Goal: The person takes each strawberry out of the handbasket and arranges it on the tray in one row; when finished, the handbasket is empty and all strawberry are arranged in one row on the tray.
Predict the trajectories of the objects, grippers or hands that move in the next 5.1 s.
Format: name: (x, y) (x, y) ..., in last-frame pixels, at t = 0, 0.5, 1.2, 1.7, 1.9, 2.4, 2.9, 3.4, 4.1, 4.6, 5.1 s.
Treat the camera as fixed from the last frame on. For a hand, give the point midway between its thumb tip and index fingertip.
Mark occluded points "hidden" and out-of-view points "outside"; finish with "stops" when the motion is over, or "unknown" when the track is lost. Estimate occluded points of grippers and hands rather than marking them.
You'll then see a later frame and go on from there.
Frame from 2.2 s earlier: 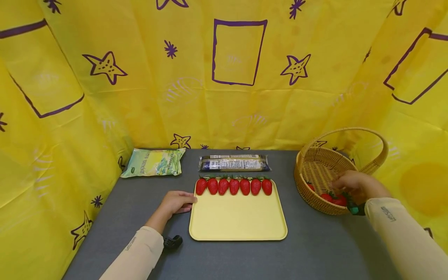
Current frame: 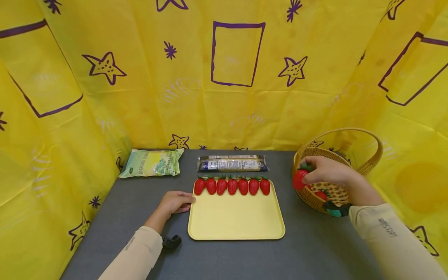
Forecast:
red strawberry: (300, 179) (233, 200) (203, 204) stops
right hand: (301, 178) (232, 197) (203, 203) (200, 203) (199, 203) (199, 204) (210, 203) (303, 174) (321, 197) (319, 199) (324, 192)

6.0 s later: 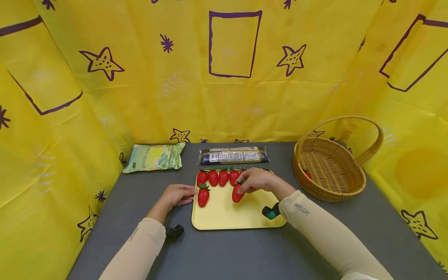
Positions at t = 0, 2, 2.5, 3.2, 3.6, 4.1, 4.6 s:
red strawberry: (238, 192) (215, 196) stops
red strawberry: (308, 174) (308, 174) (308, 174) (308, 174) (310, 175) (322, 167) (249, 186)

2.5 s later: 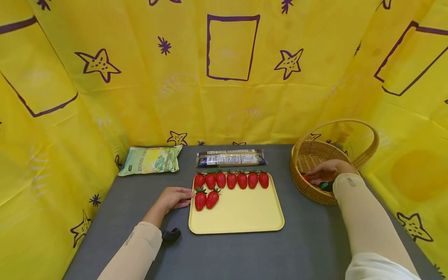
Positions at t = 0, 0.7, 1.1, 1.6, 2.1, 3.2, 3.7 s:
red strawberry: (306, 178) (306, 178) (307, 178) (319, 170) (247, 189) (223, 198) (223, 200)
right hand: (308, 176) (304, 179) (306, 177) (318, 167) (247, 185) (224, 195) (224, 198)

